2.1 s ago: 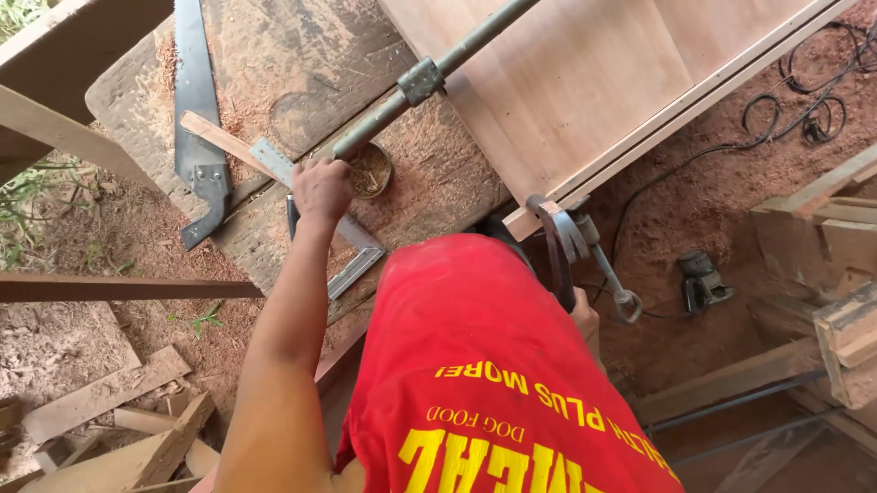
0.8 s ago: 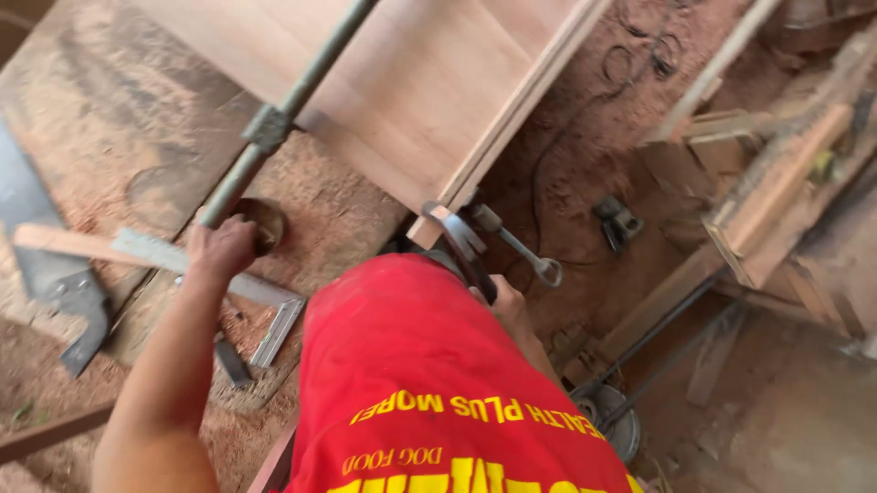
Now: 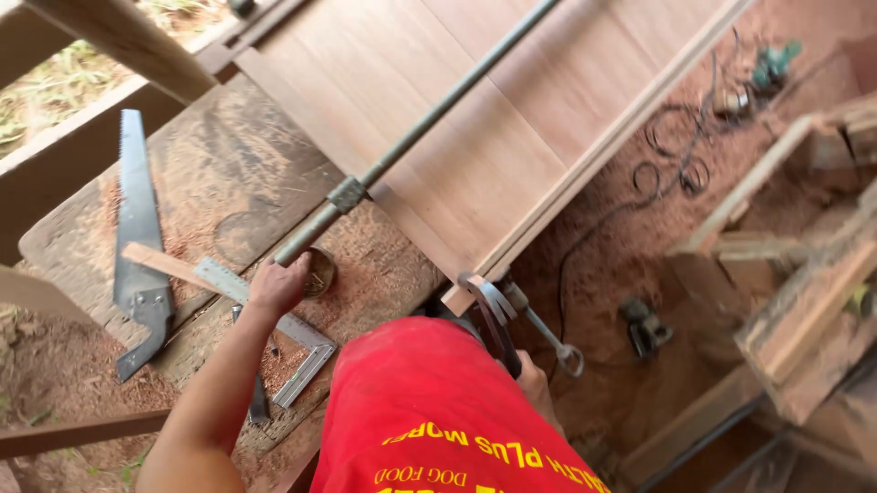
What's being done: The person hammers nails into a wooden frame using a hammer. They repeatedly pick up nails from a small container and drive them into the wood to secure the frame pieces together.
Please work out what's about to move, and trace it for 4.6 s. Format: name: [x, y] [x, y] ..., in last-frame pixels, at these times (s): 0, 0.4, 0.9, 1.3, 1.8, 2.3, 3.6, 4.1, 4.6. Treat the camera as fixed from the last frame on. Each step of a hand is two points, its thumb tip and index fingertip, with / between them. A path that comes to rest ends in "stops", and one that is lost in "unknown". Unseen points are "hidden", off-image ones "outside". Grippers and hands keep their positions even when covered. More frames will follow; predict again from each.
black claw hammer: [495, 329] [511, 314] [496, 194] [487, 149] [425, 87] [349, 43] [331, 15] [346, 27] [330, 37]
small nail: hidden [271, 266] [257, 94] [279, 37] [283, 46] [290, 43] hidden hidden hidden
left hand: [299, 269]/[306, 255] [270, 269]/[272, 269] [261, 96]/[264, 103] [286, 31]/[290, 35] [288, 36]/[292, 40] [293, 41]/[293, 42] [263, 60]/[253, 51] [261, 66]/[253, 53] [241, 68]/[228, 63]
right hand: [496, 363]/[505, 356] [514, 356]/[525, 333] [496, 244]/[504, 245] [487, 190]/[491, 185] [431, 127]/[441, 130] [375, 84]/[382, 57] [353, 62]/[367, 50] [366, 74]/[380, 53] [359, 77]/[369, 64]

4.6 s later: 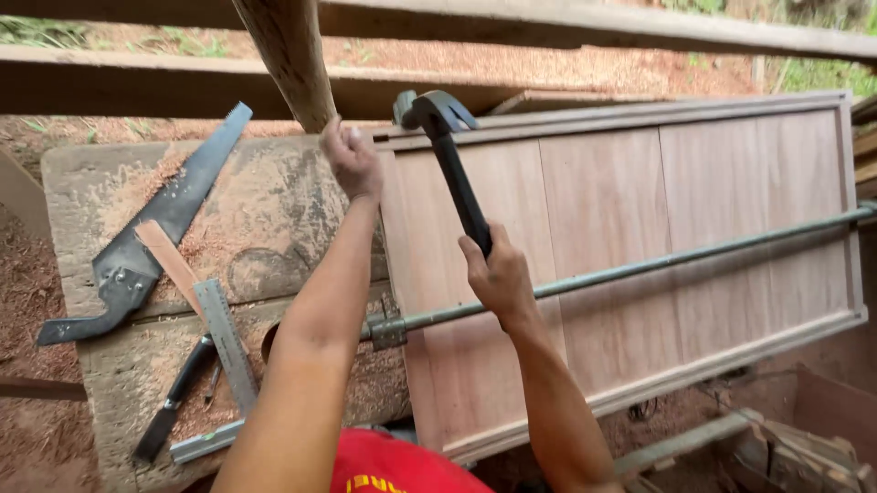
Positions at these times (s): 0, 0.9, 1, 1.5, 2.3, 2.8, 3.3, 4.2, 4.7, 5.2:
black claw hammer: [459, 186] [516, 426] [525, 424] [530, 437] [526, 439] [525, 440] [518, 442] [517, 444] [522, 438] [517, 427]
small nail: hidden hidden hidden hidden hidden hidden hidden hidden [253, 292] [392, 178]
left hand: [351, 135]/[340, 120] [138, 294]/[147, 307] [171, 322]/[171, 320] [268, 339]/[275, 330] [286, 340]/[278, 346] [285, 327]/[282, 330] [289, 343]/[285, 348] [271, 353]/[270, 351] [254, 299]/[254, 290] [387, 179]/[391, 179]
right hand: [465, 237]/[477, 225] [502, 468]/[511, 459] [500, 474]/[506, 473] [497, 456]/[499, 459] [496, 454]/[500, 456] [493, 453]/[497, 455] [487, 457]/[489, 459] [489, 462]/[491, 464] [493, 456]/[492, 457] [495, 455]/[487, 450]

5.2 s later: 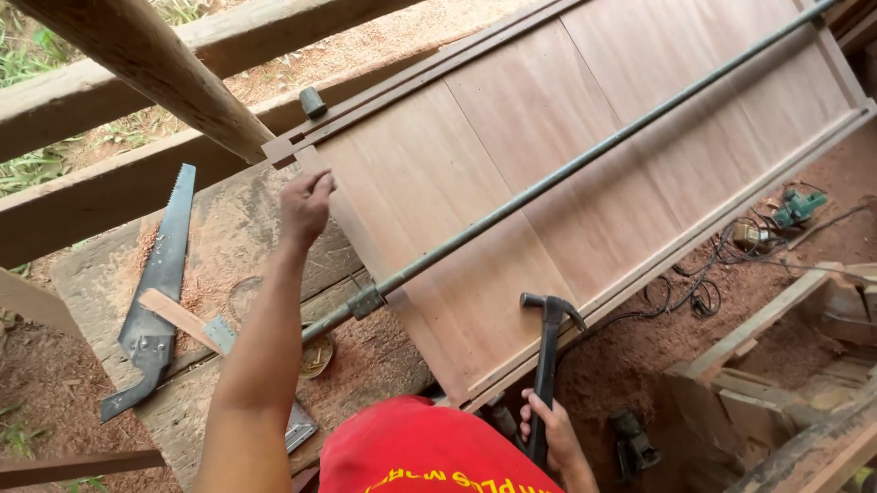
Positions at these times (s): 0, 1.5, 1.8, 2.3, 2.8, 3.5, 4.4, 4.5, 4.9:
black claw hammer: [545, 363] [598, 397] [612, 460] [553, 488] [566, 482] [559, 418] outside [613, 470] [633, 464]
small nail: [330, 174] [406, 269] [518, 332] [553, 348] [553, 345] [554, 345] hidden hidden hidden
left hand: [326, 176]/[332, 176] [409, 268]/[409, 257] [521, 332]/[519, 330] [551, 349]/[551, 347] [555, 346]/[554, 344] [552, 353]/[552, 348] [484, 321]/[484, 314] stops
right hand: [532, 396]/[526, 395] [574, 414]/[570, 419] [584, 474]/[577, 476] outside outside [547, 457]/[565, 444] outside [570, 482]/[584, 481] [585, 477]/[591, 473]

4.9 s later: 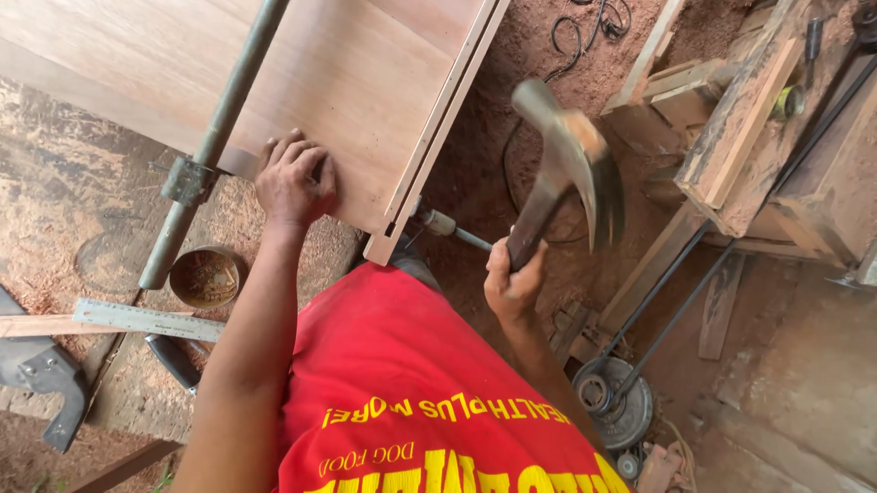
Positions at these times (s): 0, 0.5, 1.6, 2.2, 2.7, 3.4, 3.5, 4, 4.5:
black claw hammer: [539, 208] [487, 196] [479, 182] [480, 182] [479, 179] [482, 182] [480, 181] [481, 176] [337, 34]
small nail: hidden hidden hidden hidden [195, 273] [202, 270] [198, 273] [176, 289] outside
left hand: [328, 159]/[326, 158] [325, 158]/[324, 158] [194, 284]/[203, 282] [223, 270]/[216, 279] [202, 275]/[197, 272] [207, 275]/[206, 264] [208, 274]/[204, 263] [167, 296]/[173, 294] outside
right hand: [497, 248]/[506, 241] [482, 236]/[504, 224] [472, 232]/[488, 229] [470, 232]/[486, 229] [471, 230]/[488, 226] [471, 231]/[485, 228] [476, 235]/[492, 227] [481, 223]/[493, 220] [349, 85]/[363, 92]

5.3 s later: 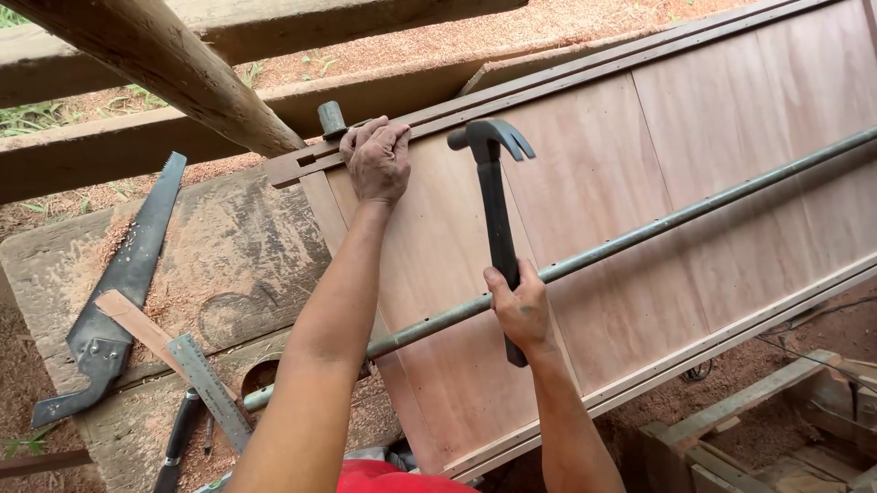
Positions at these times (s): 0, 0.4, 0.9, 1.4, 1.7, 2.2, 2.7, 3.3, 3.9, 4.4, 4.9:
black claw hammer: [497, 230] [465, 191] [496, 189] [483, 185] [476, 182] [450, 194] [468, 214] [543, 425] [548, 417] [551, 415] [556, 423]
left hand: [407, 131]/[406, 131] [407, 132]/[406, 132] [355, 141]/[357, 114] [335, 125]/[311, 110] [337, 132]/[314, 117] [336, 129]/[317, 119] [331, 126]/[305, 110] [160, 258]/[159, 249] [240, 394]/[247, 382] [265, 375]/[271, 377] [278, 357]/[263, 364]
right hand: [489, 270]/[496, 278] [467, 243]/[479, 232] [483, 255]/[500, 248] [474, 248]/[494, 245] [467, 238]/[486, 233] [456, 241]/[477, 231] [470, 262]/[488, 265] [521, 464]/[533, 460] [520, 457]/[527, 460] [524, 454]/[538, 451] [527, 454]/[536, 457]

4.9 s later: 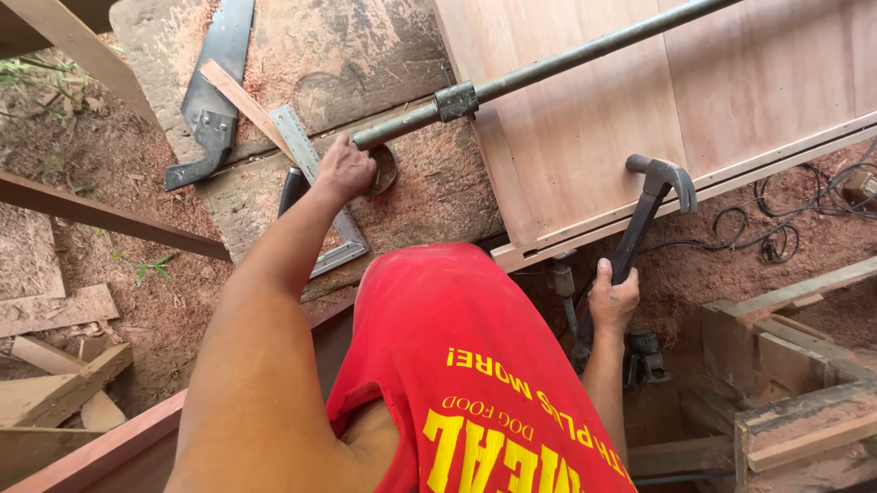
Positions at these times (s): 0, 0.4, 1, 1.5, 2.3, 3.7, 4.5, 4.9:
black claw hammer: [636, 230] [631, 215] [632, 219] [630, 214] [648, 232] [654, 257] [659, 335] [615, 297]
small nail: hidden hidden [462, 204] [451, 219] [538, 246] [542, 248] hidden hidden
left hand: [366, 165]/[351, 172] [362, 180]/[361, 170] [472, 215]/[469, 199] [461, 220]/[458, 215] [534, 251]/[537, 245] [542, 251]/[543, 244] [495, 244]/[487, 227] [510, 208]/[518, 224]
right hand: [603, 258]/[609, 269] [601, 253]/[611, 259] [607, 250]/[617, 255] [603, 243]/[613, 250] [617, 260]/[623, 269] [643, 305]/[652, 293] [646, 373]/[658, 359] [612, 339]/[631, 320]

